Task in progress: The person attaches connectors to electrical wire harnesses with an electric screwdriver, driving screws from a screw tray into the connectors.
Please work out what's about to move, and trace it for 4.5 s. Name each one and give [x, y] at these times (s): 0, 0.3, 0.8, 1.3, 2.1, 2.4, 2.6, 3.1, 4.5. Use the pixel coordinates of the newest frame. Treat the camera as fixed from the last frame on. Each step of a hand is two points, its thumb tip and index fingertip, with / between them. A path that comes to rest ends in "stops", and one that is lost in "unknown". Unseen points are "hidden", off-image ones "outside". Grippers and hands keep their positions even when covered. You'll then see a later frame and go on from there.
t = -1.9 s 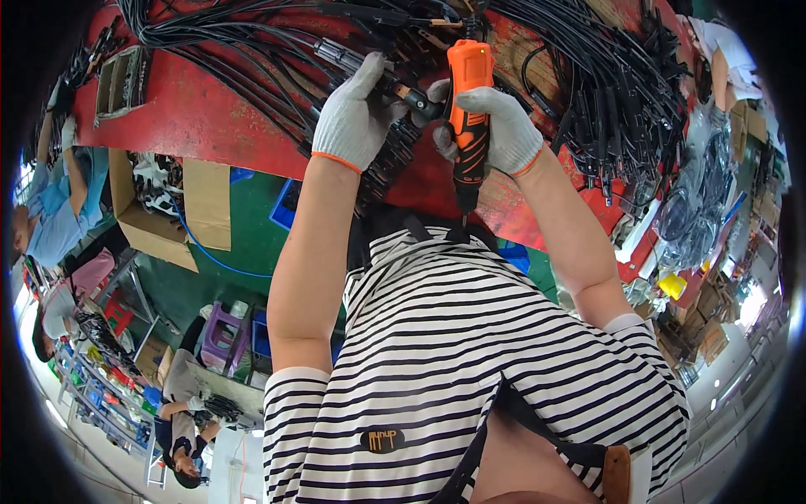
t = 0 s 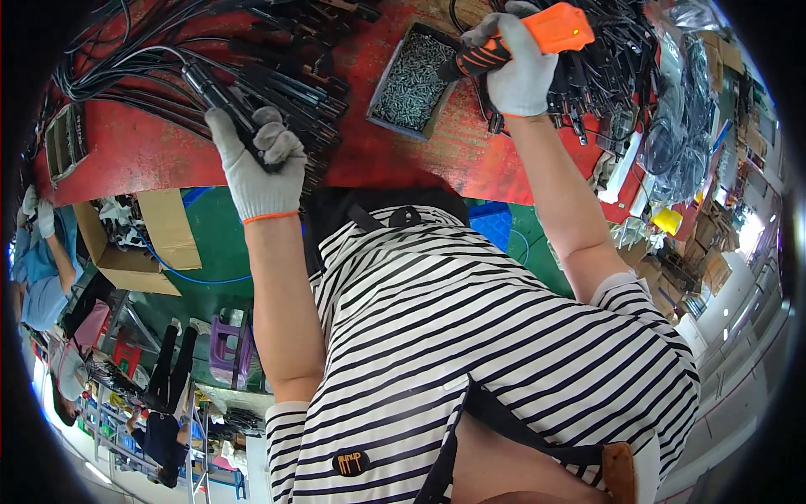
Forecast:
orange and black electric screwdriver: [516, 43] [491, 50] [478, 54] [476, 54] [487, 29] [359, 8] [305, 17] [276, 30] [285, 26]
black connector with cable: [230, 107] [239, 104] [245, 97] [246, 98] [242, 94] [237, 98] [237, 100] [235, 104] [227, 106]
small silver screw: hidden hidden hidden hidden [318, 82] [223, 135] [204, 149] [200, 155] [207, 150]
left hand: [213, 114]/[250, 110] [221, 106]/[260, 110] [227, 97]/[261, 98] [233, 99]/[257, 100] [230, 99]/[266, 105] [236, 107]/[254, 108] [234, 110]/[249, 107] [228, 111]/[243, 106] [221, 112]/[249, 115]
right hand: [516, 26]/[516, 9] [482, 35]/[485, 19] [465, 42]/[465, 26] [464, 41]/[466, 27] [574, 1]/outside outside outside outside outside

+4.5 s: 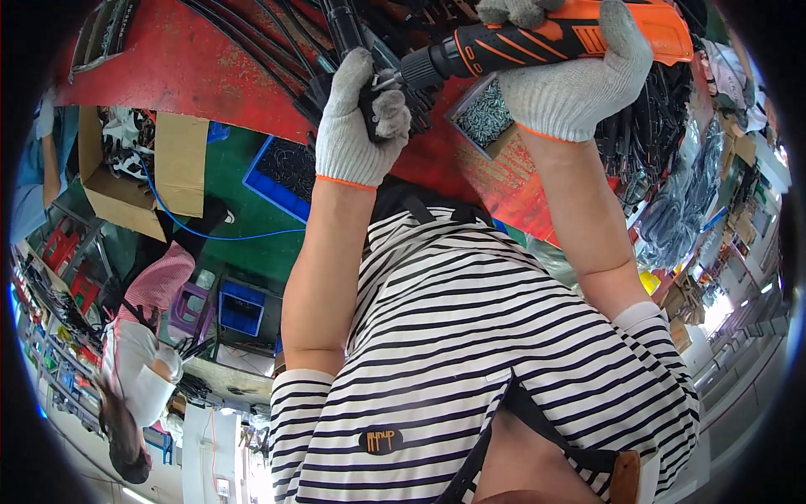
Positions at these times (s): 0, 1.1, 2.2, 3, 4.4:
orange and black electric screwdriver: [548, 42] [560, 38] [537, 26] [538, 29] [551, 31]
left hand: [350, 56]/[374, 73] [356, 63]/[374, 70] [324, 58]/[387, 78] [328, 56]/[378, 68] [352, 45]/[380, 59]
right hand: [625, 9]/outside [631, 6]/outside outside outside outside

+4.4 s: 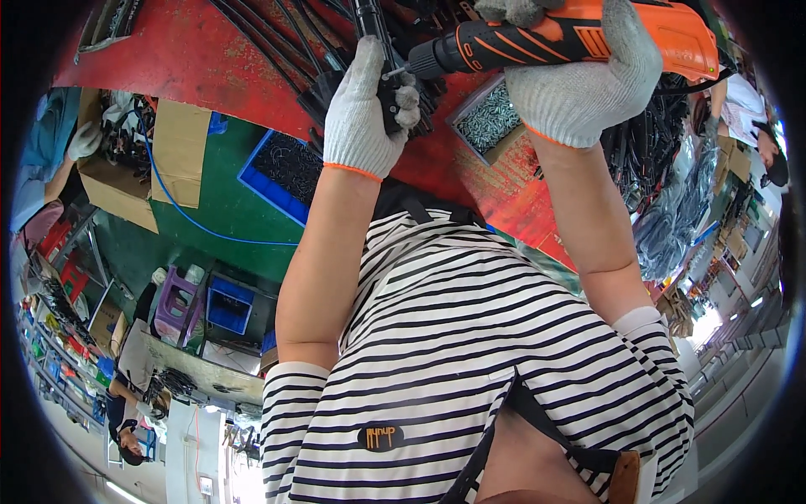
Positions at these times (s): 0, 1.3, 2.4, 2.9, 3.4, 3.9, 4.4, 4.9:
orange and black electric screwdriver: [563, 42] [543, 35] [619, 125] [618, 166] [496, 106] [502, 101] [522, 105] [516, 66]
black connector with cable: [378, 50] [380, 54] [345, 91] [360, 96] hidden hidden hidden hidden
black connector with cable: hidden hidden hidden hidden hidden [405, 19] [420, 13] [433, 3]
left hand: [363, 42]/[389, 59] [377, 48]/[385, 56] [370, 113]/[338, 95] [386, 103]/[357, 86] [419, 60]/[405, 41] [441, 42]/[413, 39] [415, 31]/[416, 22] [410, 15]/[412, 14]
right hand: [626, 5]/outside outside [653, 122]/[644, 93] [634, 157]/[636, 139] [483, 80]/[472, 76] [489, 78]/[480, 72] [538, 72]/[492, 51] [518, 26]/[492, 21]

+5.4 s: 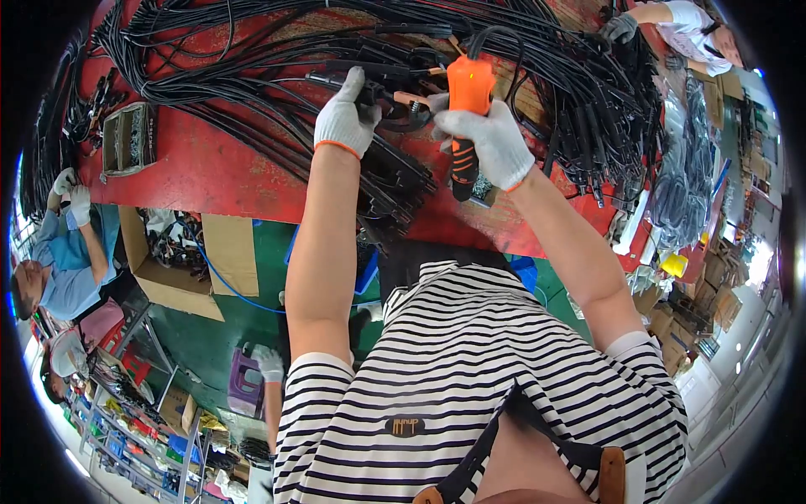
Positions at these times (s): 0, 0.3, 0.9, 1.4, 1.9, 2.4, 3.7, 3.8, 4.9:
orange and black electric screwdriver: [467, 120] [457, 131] [460, 158] [577, 144] [552, 145] [541, 148] [527, 114] [519, 112] [469, 107]
black connector with cable: [371, 92] [385, 92] [392, 122] [377, 138] [384, 130] [381, 138] [376, 138] [374, 138] [370, 141]
left hand: [353, 71]/[359, 80] [389, 82]/[391, 98] [396, 106]/[410, 123] [381, 122]/[390, 123] [372, 119]/[388, 122] [368, 132]/[382, 128] [365, 135]/[381, 144] [365, 136]/[380, 145] [361, 141]/[377, 149]
right hand: [444, 115]/[434, 109] [429, 154]/[428, 125] [433, 191]/[427, 154] [588, 131]/[564, 113] [552, 136]/[555, 117] [538, 138]/[544, 121] [565, 84]/[544, 64] [557, 77]/[534, 59] [492, 58]/[450, 46]

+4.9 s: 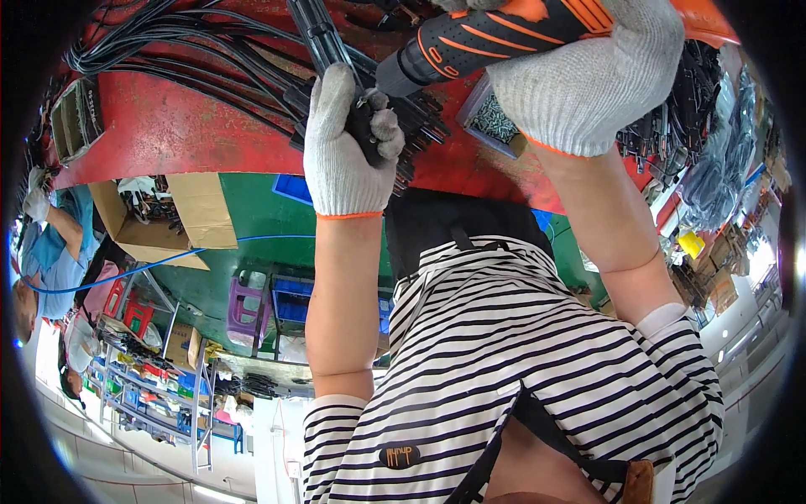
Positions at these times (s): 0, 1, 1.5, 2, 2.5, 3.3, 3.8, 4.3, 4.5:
orange and black electric screwdriver: [535, 28] [522, 41] [685, 101] [709, 179] [695, 164] [560, 75] [526, 88] [551, 105] [553, 104]
black connector with cable: hidden hidden hidden hidden outside [337, 11] [361, 13] outside outside
left hand: [327, 71]/[354, 81] [343, 72]/[350, 73] [314, 81]/[357, 68] [417, 78]/[391, 82] outside/[346, 3] outside outside outside outside

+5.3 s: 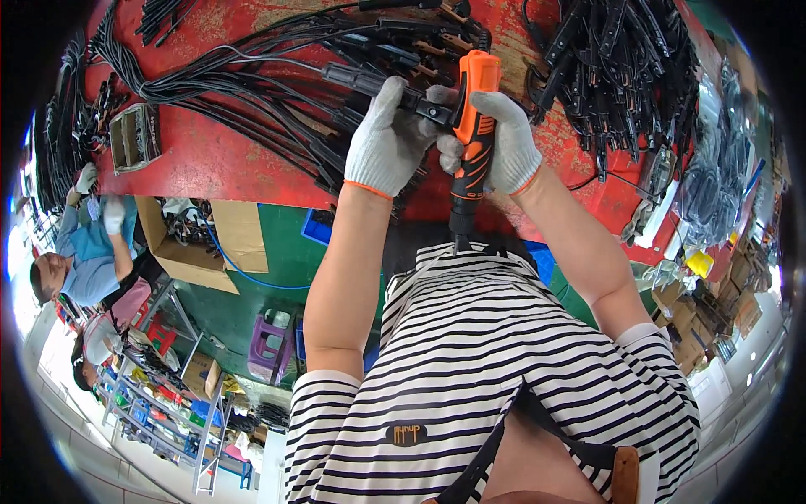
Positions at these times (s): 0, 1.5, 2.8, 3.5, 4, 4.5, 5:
orange and black electric screwdriver: [474, 136] [553, 117] [563, 114] [474, 90] [448, 93] [465, 94] [458, 95]
black connector with cable: [388, 92] [379, 113] [372, 113] [368, 118] stops
left hand: [392, 83]/[404, 84] [362, 105]/[381, 106] [356, 106]/[376, 111] [357, 117]/[379, 126] [357, 120]/[376, 128] [356, 117]/[375, 125] [359, 117]/[370, 119]
right hand: [479, 90]/[433, 96] [551, 109]/[559, 94] [606, 98]/[590, 76] [508, 48]/[485, 31] [469, 43]/[449, 26] [522, 50]/[473, 21] [485, 43]/[449, 22]

